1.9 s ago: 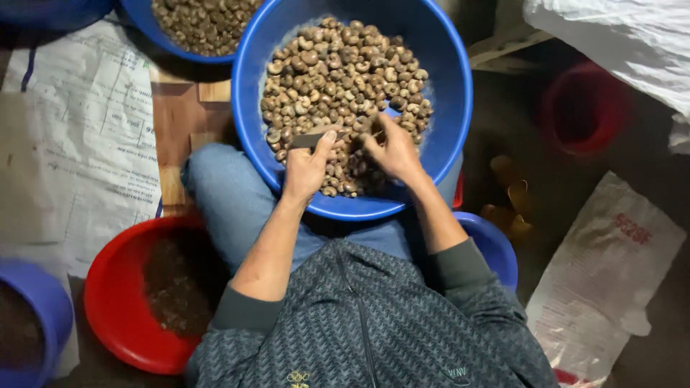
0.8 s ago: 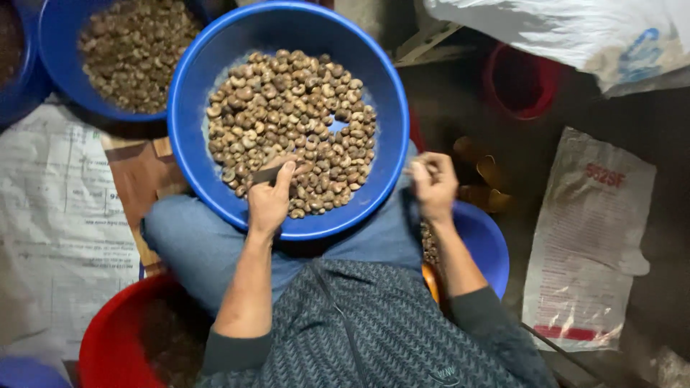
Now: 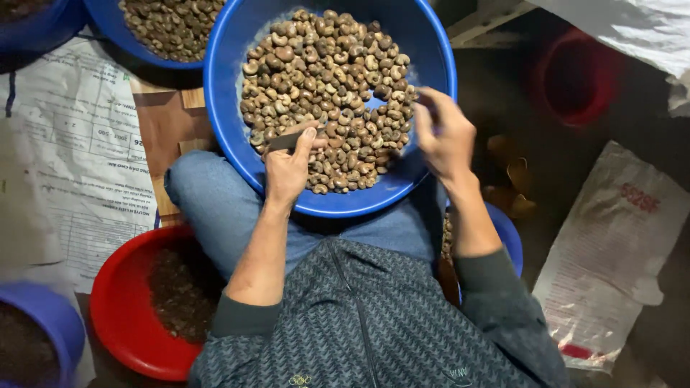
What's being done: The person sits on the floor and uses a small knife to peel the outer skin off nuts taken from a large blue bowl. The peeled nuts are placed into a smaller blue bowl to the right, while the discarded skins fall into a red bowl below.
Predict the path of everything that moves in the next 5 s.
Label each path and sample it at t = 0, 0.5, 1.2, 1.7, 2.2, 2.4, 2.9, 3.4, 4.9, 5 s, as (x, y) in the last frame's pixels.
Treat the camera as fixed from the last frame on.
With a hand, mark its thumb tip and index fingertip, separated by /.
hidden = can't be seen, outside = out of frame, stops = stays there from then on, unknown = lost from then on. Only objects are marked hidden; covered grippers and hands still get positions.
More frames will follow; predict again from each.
left hand: (312, 133)/(318, 126) (311, 132)/(316, 127) (327, 140)/(333, 133) (315, 133)/(321, 126) (316, 133)/(320, 125) (314, 134)/(320, 125) (314, 134)/(319, 125) (318, 136)/(324, 131) stops
right hand: (416, 107)/(419, 93) (349, 100)/(356, 90) (339, 141)/(337, 130) (330, 143)/(332, 127) (327, 137)/(329, 117) (327, 139)/(328, 118) (328, 138)/(328, 119) (328, 140)/(329, 122) (321, 147)/(322, 128) (324, 144)/(322, 128)

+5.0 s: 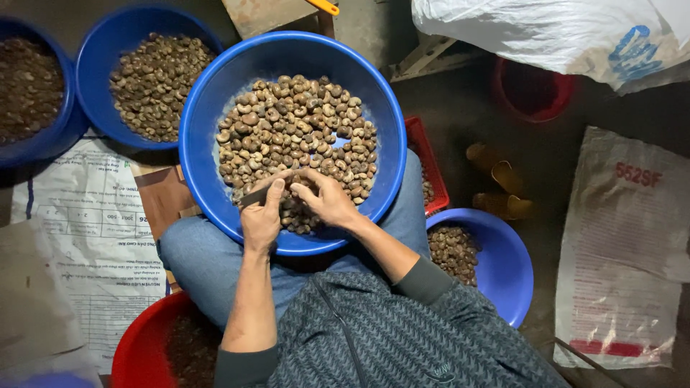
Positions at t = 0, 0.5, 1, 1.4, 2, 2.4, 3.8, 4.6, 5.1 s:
small dark-handled knife: (262, 193) (262, 194) (262, 194) (250, 192) (255, 191) (232, 198) stops
small brown nut: (292, 181) (295, 178) (297, 178) (385, 167) hidden hidden hidden hidden hidden
left hand: (285, 181)/(290, 177) (284, 184)/(289, 177) (281, 182)/(286, 176) (262, 178)/(270, 172) (274, 180)/(275, 173) (248, 180)/(247, 169) (257, 179)/(260, 172) (253, 180)/(255, 173) (252, 181)/(254, 174)
right hand: (296, 189)/(293, 175) (300, 183)/(298, 171) (301, 182)/(298, 167) (388, 170)/(396, 154) (445, 209)/(450, 198) (303, 183)/(299, 171) (277, 176)/(273, 162) stops

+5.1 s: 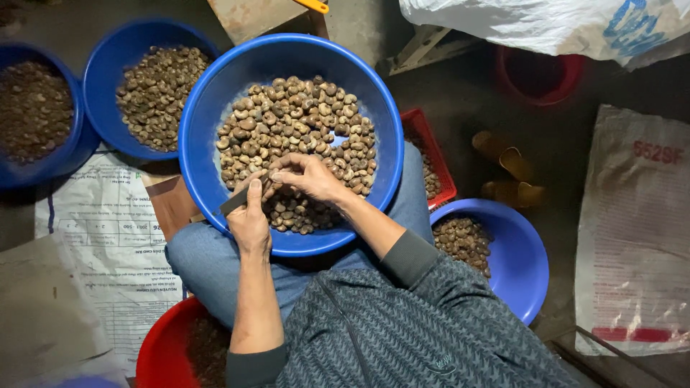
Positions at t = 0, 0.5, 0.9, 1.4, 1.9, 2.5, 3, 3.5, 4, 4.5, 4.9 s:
small dark-handled knife: (240, 198) (239, 198) (236, 198) (239, 199) (247, 196) (247, 195) (248, 196) (248, 198) (236, 203) (250, 196) (257, 195)
small brown nut: (271, 175) (269, 174) (270, 174) (273, 177) (276, 178) (284, 171) (448, 187) hidden hidden hidden hidden
left hand: (254, 182)/(256, 176) (252, 183)/(254, 176) (249, 182)/(252, 175) (254, 182)/(256, 175) (265, 178)/(265, 174) (262, 181)/(265, 175) (262, 181)/(266, 176) (263, 185)/(267, 179) (241, 185)/(249, 177) (260, 182)/(265, 176) (270, 183)/(275, 175)
right hand: (276, 177)/(274, 166) (276, 176)/(274, 167) (275, 177)/(275, 167) (278, 182)/(276, 167) (281, 183)/(277, 169) (289, 177)/(281, 163) (454, 180)/(451, 177) (480, 190)/(490, 181) (294, 196)/(283, 178) (329, 200)/(322, 187) (315, 200)/(314, 191)

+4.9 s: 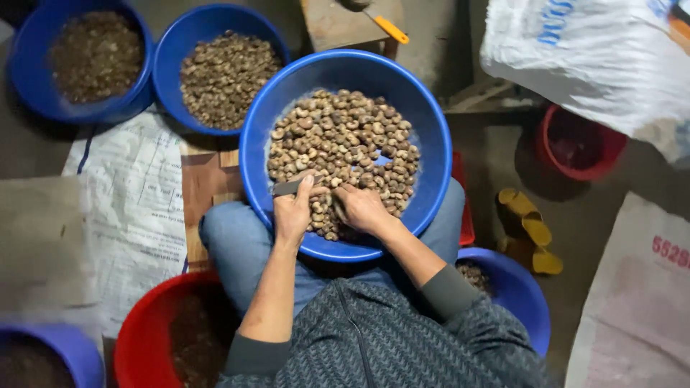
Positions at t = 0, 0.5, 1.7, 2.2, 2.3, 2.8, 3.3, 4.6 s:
small dark-handled knife: (292, 186) (298, 192) (299, 189) (302, 191) (302, 190) (309, 196) (303, 188) (277, 171)
small brown nut: hidden (327, 184) (331, 179) (333, 176) (334, 175) (334, 182) (374, 178) hidden
left hand: (308, 178)/(313, 172) (322, 184)/(325, 179) (319, 181)/(324, 175) (323, 183)/(329, 175) (321, 181)/(328, 174) (332, 186)/(336, 178) (324, 179)/(328, 173) (292, 159)/(294, 150)
right hand: (339, 206)/(339, 197) (333, 185)/(332, 177) (337, 184)/(338, 175) (340, 177)/(338, 173) (340, 177)/(338, 174) (336, 184)/(332, 170) (375, 187)/(373, 169) (320, 151)/(304, 139)

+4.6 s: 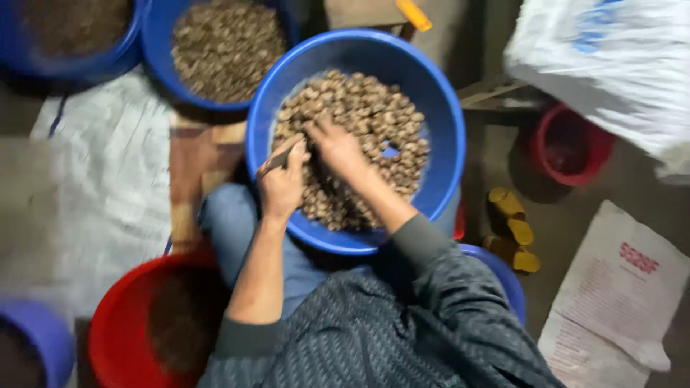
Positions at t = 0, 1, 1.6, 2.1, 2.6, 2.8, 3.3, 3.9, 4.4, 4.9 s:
small dark-handled knife: (281, 158) (295, 170) (294, 170) (300, 171) (301, 173) (298, 171) (295, 170) (294, 170) (292, 169) (273, 161)
small brown nut: hidden (321, 162) (323, 161) (326, 167) (327, 168) (325, 168) (326, 166) (322, 161) (323, 162) (394, 160)
left hand: (298, 147)/(301, 137) (319, 164)/(324, 159) (320, 162)/(324, 161) (326, 168)/(328, 165) (326, 168)/(328, 169) (325, 166)/(329, 167) (315, 163)/(319, 162) (321, 163)/(326, 158) (316, 164)/(320, 161) (295, 144)/(299, 145)
right hand: (324, 140)/(309, 125) (328, 164)/(324, 153) (326, 169)/(325, 150) (325, 176)/(325, 152) (325, 177)/(325, 153) (325, 178)/(322, 154) (327, 175)/(324, 152) (328, 169)/(326, 150) (329, 170)/(327, 149) (387, 168)/(396, 151)

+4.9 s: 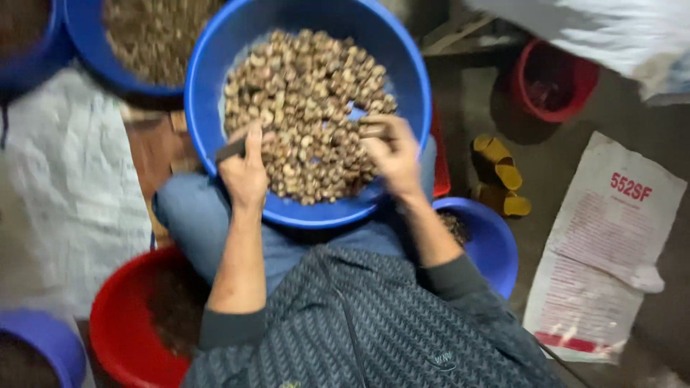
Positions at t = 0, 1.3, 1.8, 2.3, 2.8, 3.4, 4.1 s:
small dark-handled knife: (235, 148) (241, 145) (262, 148) (267, 148) (264, 150) (255, 147) (261, 149)
left hand: (256, 127)/(262, 127) (254, 131)/(262, 123) (282, 134)/(288, 128) (291, 138)/(297, 131) (284, 136)/(290, 127) (280, 136)/(284, 134) (282, 142)/(283, 134)
right hand: (359, 140)/(366, 121) (296, 145)/(290, 139) (298, 134)/(296, 126) (303, 136)/(297, 116) (298, 142)/(293, 117) (291, 146)/(295, 121) (293, 148)/(293, 122)

